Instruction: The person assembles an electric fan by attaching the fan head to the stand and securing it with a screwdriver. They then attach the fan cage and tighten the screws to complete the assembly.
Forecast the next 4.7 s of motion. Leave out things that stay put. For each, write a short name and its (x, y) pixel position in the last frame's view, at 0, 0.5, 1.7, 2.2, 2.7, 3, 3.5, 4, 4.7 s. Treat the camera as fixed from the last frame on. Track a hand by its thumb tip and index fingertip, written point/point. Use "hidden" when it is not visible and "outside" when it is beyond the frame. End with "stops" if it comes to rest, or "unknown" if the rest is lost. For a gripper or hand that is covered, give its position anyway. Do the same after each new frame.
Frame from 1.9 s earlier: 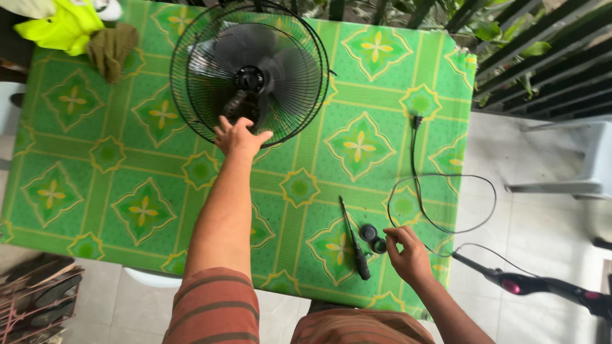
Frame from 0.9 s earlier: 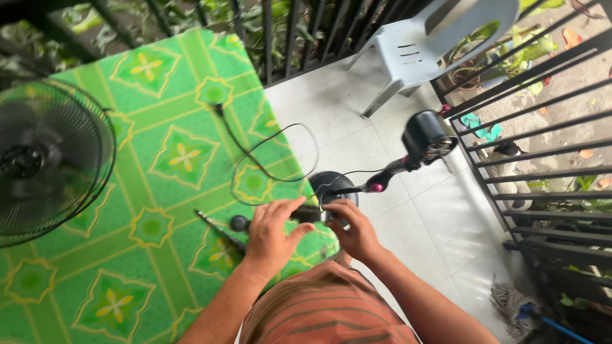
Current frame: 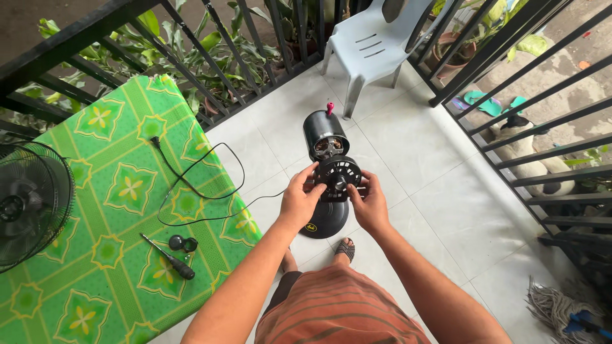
round black motor cover: (338, 178) (332, 160) (329, 152) stops
left hand: (324, 186)/(317, 162) (318, 168)/(309, 146) (317, 147)/(310, 123) (321, 170)/(301, 123) (321, 173)/(299, 126) (326, 154)/(304, 124) (323, 150)/(293, 133) (232, 240)/(234, 238) (216, 244)/(213, 243)
right hand: (347, 184)/(356, 169) (338, 166)/(349, 151) (335, 148)/(339, 136) (325, 168)/(338, 127) (326, 173)/(328, 113) (331, 160)/(332, 117) (343, 148)/(349, 122) (304, 229)/(306, 226) (208, 274)/(207, 249)

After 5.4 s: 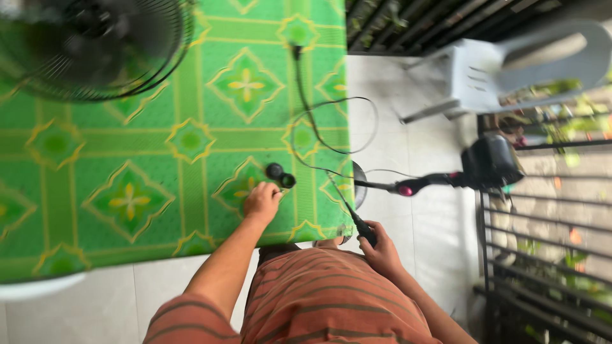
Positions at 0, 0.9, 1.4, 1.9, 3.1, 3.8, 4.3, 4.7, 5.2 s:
black-handled screwdriver: (357, 220) (356, 230) (352, 230) (391, 231) (519, 263) (512, 263) (513, 256) (532, 256) (534, 254)
small metal screw: hidden hidden hidden (313, 181) (400, 203) (418, 195) (424, 182) (429, 173) (427, 167)
left hand: (285, 188)/(279, 186) (279, 186)/(278, 174) (275, 181)/(271, 177) (309, 181)/(309, 177) (398, 203)/(399, 200) (415, 194)/(418, 191) (425, 179)/(424, 177) (429, 172)/(428, 168) (421, 172)/(426, 162)
right hand: (360, 238)/(362, 223) (359, 247)/(359, 230) (350, 248)/(352, 230) (382, 250)/(383, 229) (479, 272)/(485, 252) (477, 273)/(473, 256) (470, 265)/(472, 248) (470, 261)/(482, 246) (463, 254)/(479, 239)

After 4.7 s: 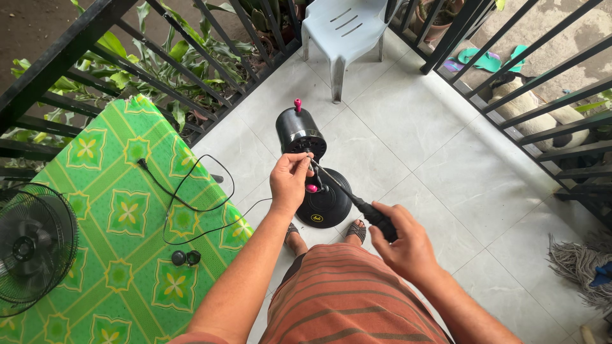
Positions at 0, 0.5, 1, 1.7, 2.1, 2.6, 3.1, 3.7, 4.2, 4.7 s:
black-handled screwdriver: (363, 206) (349, 209) (341, 209) (334, 211) (333, 213) (335, 205) (344, 200) (341, 204) (351, 203) (351, 203)
left hand: (308, 160)/(307, 156) (303, 165)/(305, 150) (304, 165)/(306, 149) (307, 170)/(305, 150) (306, 170)/(303, 149) (294, 158)/(294, 138) (307, 150)/(307, 132) (315, 149)/(315, 131) (320, 147)/(320, 129) (320, 147)/(321, 129)
right hand: (372, 228)/(374, 203) (349, 229)/(356, 203) (339, 231)/(349, 204) (331, 238)/(343, 208) (328, 237)/(341, 208) (333, 228)/(331, 207) (345, 218)/(359, 207) (344, 219)/(355, 208) (365, 218)/(367, 211) (357, 221)/(370, 212)

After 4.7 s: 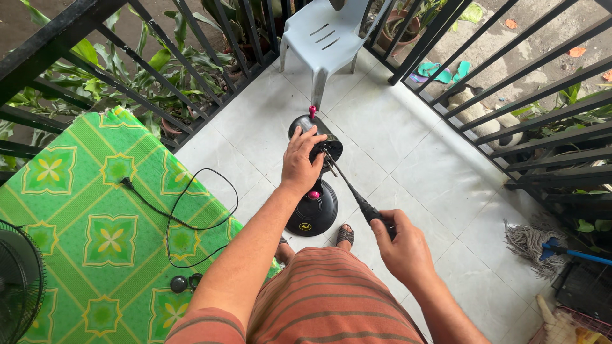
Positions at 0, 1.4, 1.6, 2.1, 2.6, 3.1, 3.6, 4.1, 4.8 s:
left hand: (323, 155)/(325, 137) (348, 185)/(359, 187) (349, 185)/(355, 189) (347, 187)/(360, 185) (347, 186)/(356, 189) (350, 187)/(354, 190) (350, 190)/(356, 188) stops
right hand: (375, 223)/(383, 213) (379, 219)/(377, 210) (366, 233)/(379, 208) (374, 223)/(374, 208) (367, 226)/(372, 208) (364, 234)/(377, 207) (372, 221)/(370, 209) (369, 222)/(370, 205) (375, 219)/(369, 213)

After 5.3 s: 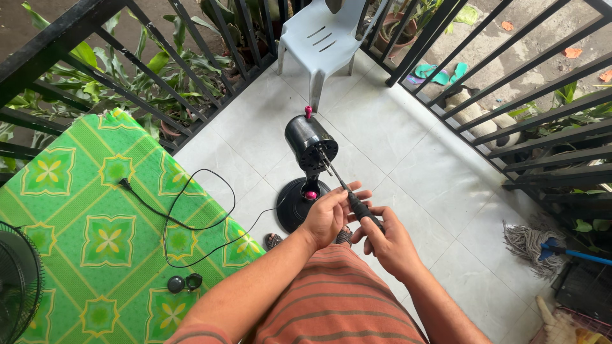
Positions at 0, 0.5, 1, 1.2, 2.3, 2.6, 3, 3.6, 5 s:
black-handled screwdriver: (359, 206) (359, 208) (360, 208) (356, 208) (350, 204) (349, 202) (346, 202) (345, 207) (366, 201)
left hand: (342, 192)/(357, 186) (349, 185)/(352, 192) (348, 189)/(351, 192) (344, 187)/(353, 189) (338, 186)/(345, 186) (336, 184)/(345, 184) (332, 184)/(340, 182) (302, 162)/(299, 151) (328, 154)/(326, 126)
right hand: (364, 219)/(363, 214) (361, 226)/(370, 214) (364, 222)/(367, 215) (361, 223)/(364, 218) (364, 218)/(359, 217) (359, 220)/(356, 213) (358, 218)/(353, 213) (353, 218)/(347, 213) (369, 217)/(381, 206)

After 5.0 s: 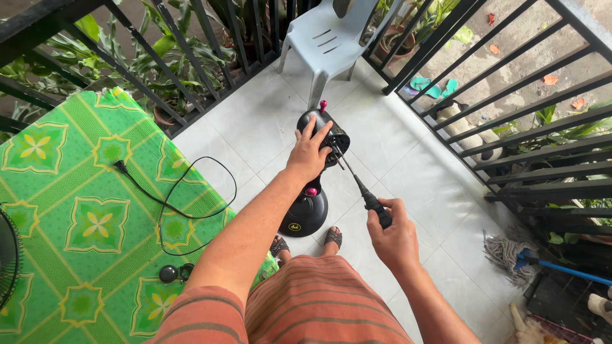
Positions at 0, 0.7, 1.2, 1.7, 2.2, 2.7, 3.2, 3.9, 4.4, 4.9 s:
black-handled screwdriver: (369, 199) (310, 231) (284, 241) (282, 249) (279, 246) (292, 242) (316, 237) (378, 232) (367, 220) (340, 221)
small metal screw: hidden hidden hidden hidden (217, 259) (235, 245) (256, 235) (319, 200) (321, 173) (312, 161)
left hand: (331, 152)/(332, 124) (226, 244)/(227, 241) (209, 263)/(195, 263) (207, 262)/(203, 265) (216, 255)/(214, 252) (233, 244)/(234, 239) (254, 234)/(256, 229) (316, 196)/(320, 194) (319, 164)/(318, 164) (312, 158)/(307, 156)
right hand: (371, 214)/(382, 204) (325, 232)/(315, 233) (297, 247)/(288, 238) (300, 253)/(290, 243) (296, 250)/(285, 238) (312, 247)/(300, 235) (336, 244)/(324, 230) (394, 243)/(384, 228) (372, 234)/(372, 217) (339, 237)/(349, 220)

